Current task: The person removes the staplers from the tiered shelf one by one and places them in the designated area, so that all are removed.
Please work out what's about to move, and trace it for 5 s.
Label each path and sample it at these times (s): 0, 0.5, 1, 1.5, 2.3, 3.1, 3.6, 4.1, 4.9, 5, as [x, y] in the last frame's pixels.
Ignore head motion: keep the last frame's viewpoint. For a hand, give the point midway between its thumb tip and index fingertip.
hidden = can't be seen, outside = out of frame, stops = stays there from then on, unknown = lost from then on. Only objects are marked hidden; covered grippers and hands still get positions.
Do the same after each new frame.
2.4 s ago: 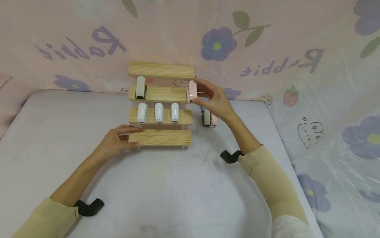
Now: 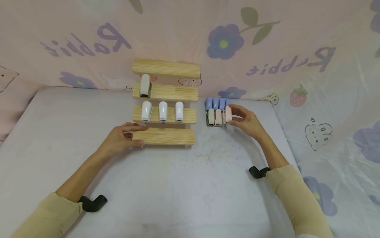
right hand: [232, 113] [230, 116] [228, 117] [230, 116] [230, 106] [215, 101] [201, 95] [188, 92] [167, 87] [165, 87]

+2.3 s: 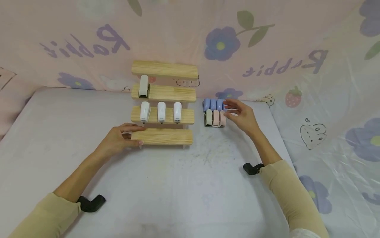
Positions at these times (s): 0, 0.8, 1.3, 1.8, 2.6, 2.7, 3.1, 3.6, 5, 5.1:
right hand: [227, 107] [213, 101] [199, 96] [186, 93] [166, 88] [163, 88] [154, 86] [148, 86] [149, 84] [151, 84]

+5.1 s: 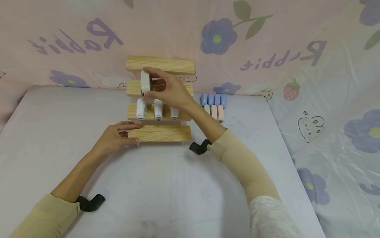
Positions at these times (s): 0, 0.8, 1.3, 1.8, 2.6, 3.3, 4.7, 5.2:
pale green mini stapler: [145, 83] [162, 86] [176, 88] [189, 89] [210, 97] [221, 102] [229, 112] [227, 114]
right hand: [146, 81] [163, 83] [177, 85] [191, 87] [213, 96] [225, 101] [232, 111] [230, 113]

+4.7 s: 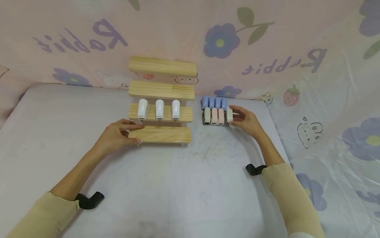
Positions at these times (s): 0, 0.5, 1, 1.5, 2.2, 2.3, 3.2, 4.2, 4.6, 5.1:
right hand: [233, 115] [230, 116] [231, 116] [233, 114] [227, 109] [224, 110] [199, 113] [180, 109] stops

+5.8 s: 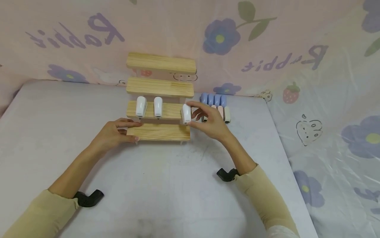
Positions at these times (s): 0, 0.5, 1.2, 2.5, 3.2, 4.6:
white mini stapler: [186, 114] [202, 112] [211, 120] [211, 129] stops
right hand: [190, 114] [206, 114] [214, 120] [215, 128] [220, 124] [195, 110]

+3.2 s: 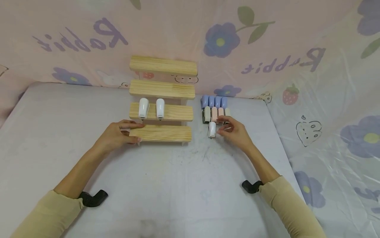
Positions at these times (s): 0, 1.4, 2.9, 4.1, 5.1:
white mini stapler: [160, 108] [160, 108] [160, 108] [166, 109] [188, 111]
right hand: [220, 125] [197, 111] [163, 107] [168, 109] [191, 111]

